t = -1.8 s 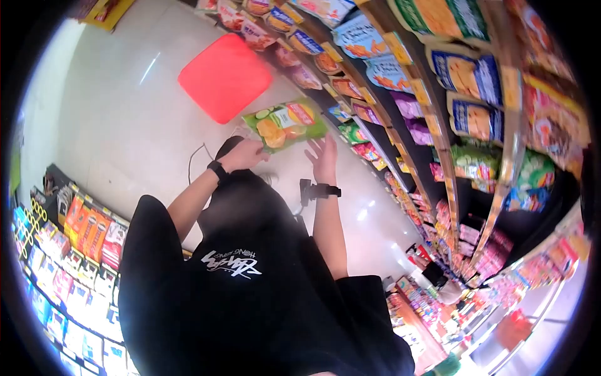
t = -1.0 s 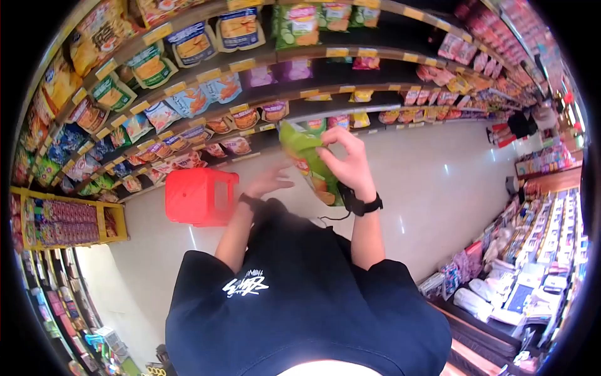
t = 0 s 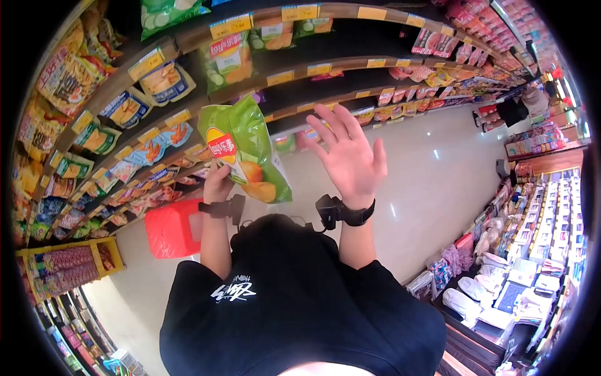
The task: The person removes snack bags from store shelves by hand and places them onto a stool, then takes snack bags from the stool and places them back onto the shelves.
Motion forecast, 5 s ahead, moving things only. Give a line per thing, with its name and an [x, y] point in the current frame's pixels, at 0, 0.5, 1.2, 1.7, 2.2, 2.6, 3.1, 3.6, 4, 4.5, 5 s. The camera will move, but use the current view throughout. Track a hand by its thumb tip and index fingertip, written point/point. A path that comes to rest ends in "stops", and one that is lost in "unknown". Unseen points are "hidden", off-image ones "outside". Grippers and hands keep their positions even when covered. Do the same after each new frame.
green Lay's cucumber chip bag: [244, 150] [290, 70] [297, 45] [280, 45] stops
left hand: [227, 166]/[232, 145] [284, 80]/[276, 67] [291, 37]/[280, 33] [271, 74]/[270, 85] [225, 166]/[230, 169] [253, 234]/[257, 236] [242, 258]/[246, 259] [263, 299]/[265, 303] [227, 247]/[229, 246] [228, 174]/[228, 169] [247, 114]/[248, 113]
right hand: [382, 138]/[337, 105] [342, 74]/[340, 73] [318, 40]/[316, 31] [325, 51]/[325, 53] [279, 88]/[275, 86] [278, 121]/[275, 117] [298, 135]/[295, 129] [350, 165]/[348, 155] [331, 159]/[328, 151] [282, 110]/[282, 103] [265, 96]/[269, 95]

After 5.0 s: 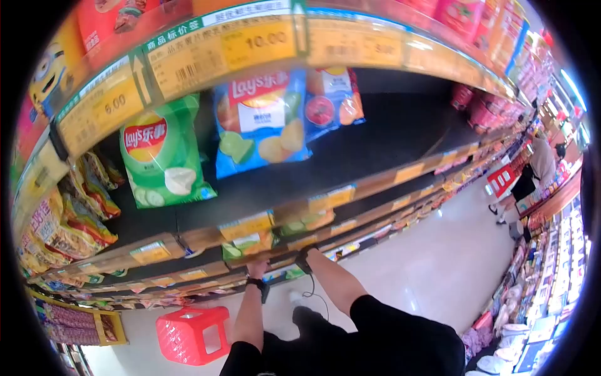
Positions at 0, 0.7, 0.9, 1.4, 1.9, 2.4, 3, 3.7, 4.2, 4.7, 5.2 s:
purple Lay's taro chip bag: [269, 253] [274, 262] [273, 265] [250, 314] [194, 355] [187, 361] [168, 343] stops
purple Lay's taro chip bag: [225, 255] [225, 255] [225, 255] [225, 255] [225, 255] [225, 255] [225, 255] hidden hidden [215, 290] [232, 356]
left hand: [265, 257]/[265, 256] [273, 267]/[263, 256] [268, 268]/[256, 257] [251, 320]/[246, 310] [201, 370]/[201, 365] outside [181, 366]/[183, 365] [216, 362]/[218, 360] outside/[226, 373] [218, 360]/[221, 358] [246, 364]/[235, 353]
right hand: [284, 240]/[287, 237] [285, 250]/[284, 245] [289, 260]/[286, 256] [257, 318]/[255, 313] [183, 353]/[184, 352] [180, 342]/[182, 342] [206, 333]/[205, 329] [237, 245]/[239, 238] [239, 239]/[241, 233] [236, 291]/[236, 290] [228, 350]/[227, 348]

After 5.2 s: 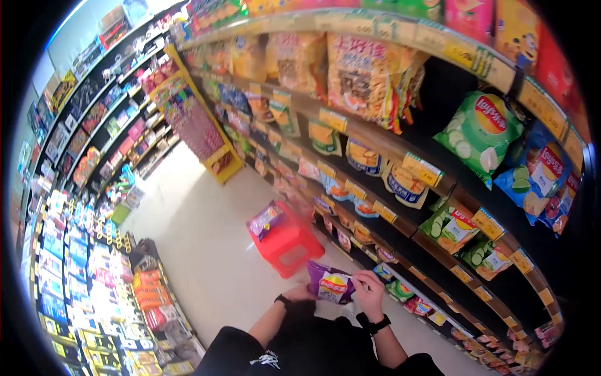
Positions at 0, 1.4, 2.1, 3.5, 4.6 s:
purple Lay's taro chip bag: [332, 284] [260, 240] [270, 245] [270, 236] [267, 228]
left hand: [319, 297]/[321, 283] [240, 251]/[243, 253] [248, 249]/[251, 250] [253, 239]/[253, 239] [249, 246]/[249, 244]
right hand: [356, 279]/[357, 277] [286, 237]/[288, 237] [295, 250]/[297, 250] [292, 235]/[293, 235] [303, 241]/[304, 240]

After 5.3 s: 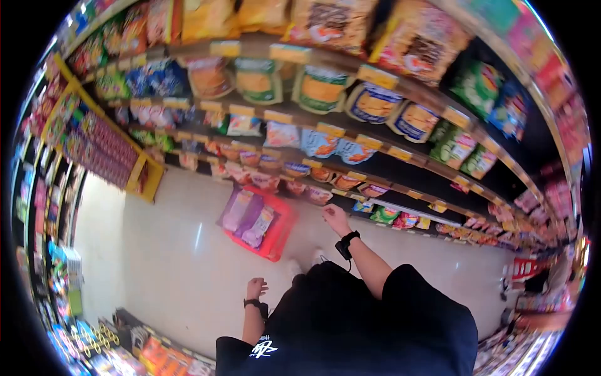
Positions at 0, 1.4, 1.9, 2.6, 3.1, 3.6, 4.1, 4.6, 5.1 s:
blue and tan rice cracker pouch: [414, 122] [414, 122] [421, 126] [436, 133] [454, 153] [380, 188] [302, 244] [271, 233] [251, 221]
left hand: [262, 279]/[263, 278] [357, 189]/[358, 186] [354, 191]/[355, 189] [380, 190]/[380, 186] [424, 180]/[416, 157] [384, 206]/[374, 191] [270, 281]/[272, 267] [244, 249]/[244, 249] [231, 232]/[230, 233]
right hand: [325, 212]/[324, 210] [428, 116]/[434, 110] [445, 120]/[443, 117] [451, 145]/[450, 136] [467, 177]/[470, 177] [462, 197]/[456, 183] [348, 235]/[343, 225] [300, 214]/[302, 209] [273, 205]/[276, 202]

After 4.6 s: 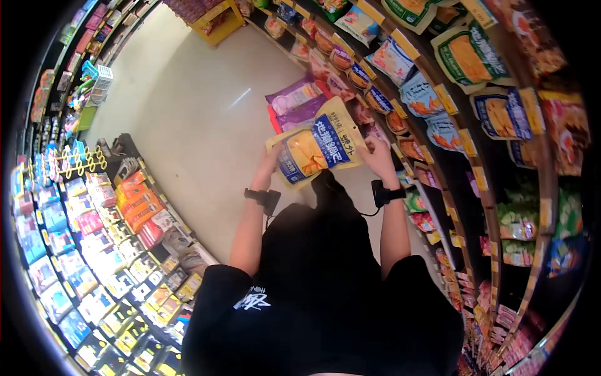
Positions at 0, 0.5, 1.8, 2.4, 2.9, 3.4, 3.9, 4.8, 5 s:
purple Lay's taro chip bag: [294, 95] [294, 95] [294, 95] [289, 88] [296, 55] [314, 51] [330, 56] [351, 72] [358, 72]
blue and tan rice cracker pouch: [316, 146] [303, 120] [302, 109] [299, 110] [300, 104] [301, 93] [302, 87] [307, 98] [308, 100]
left hand: [279, 144]/[279, 143] [276, 117]/[275, 116] [276, 111]/[267, 109] [279, 117]/[267, 110] [278, 112]/[272, 104] [278, 111]/[275, 106] [282, 103]/[279, 101] [280, 107]/[276, 104] [273, 102]/[268, 97]
right hand: [359, 150]/[364, 146] [337, 119]/[341, 118] [317, 73]/[321, 75] [310, 71]/[311, 71] [319, 47]/[321, 45] [343, 45]/[343, 44] [361, 58]/[362, 57] [387, 79]/[389, 78] [395, 87]/[397, 84]

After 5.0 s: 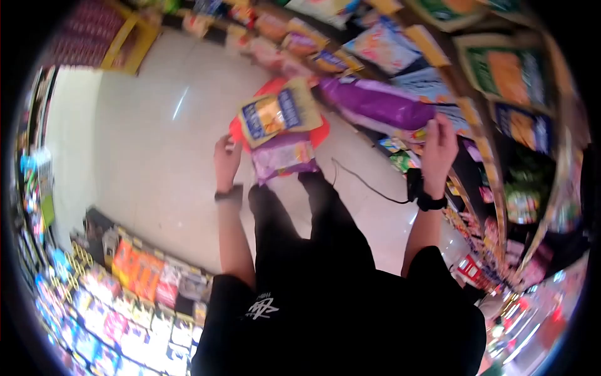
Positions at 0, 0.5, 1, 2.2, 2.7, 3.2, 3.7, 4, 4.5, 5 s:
purple Lay's taro chip bag: [377, 108] [403, 321] [423, 319] [470, 195] [463, 177] [471, 174] [472, 168] stops
left hand: [242, 144]/[232, 137] [347, 288]/[372, 248] [382, 305]/[393, 287] [442, 185]/[441, 182] [453, 175]/[449, 175] [466, 167]/[466, 169] [464, 178]/[464, 180] [423, 169]/[424, 169] [287, 255]/[287, 246] [245, 181]/[245, 183]
right hand: [429, 124]/[428, 117] [440, 331]/[444, 331] [448, 326]/[452, 321] [484, 208]/[481, 208] [477, 181]/[477, 175] [486, 182]/[486, 177] [481, 193]/[482, 191] [466, 200]/[467, 198] [438, 228]/[438, 226] [344, 203]/[346, 195]

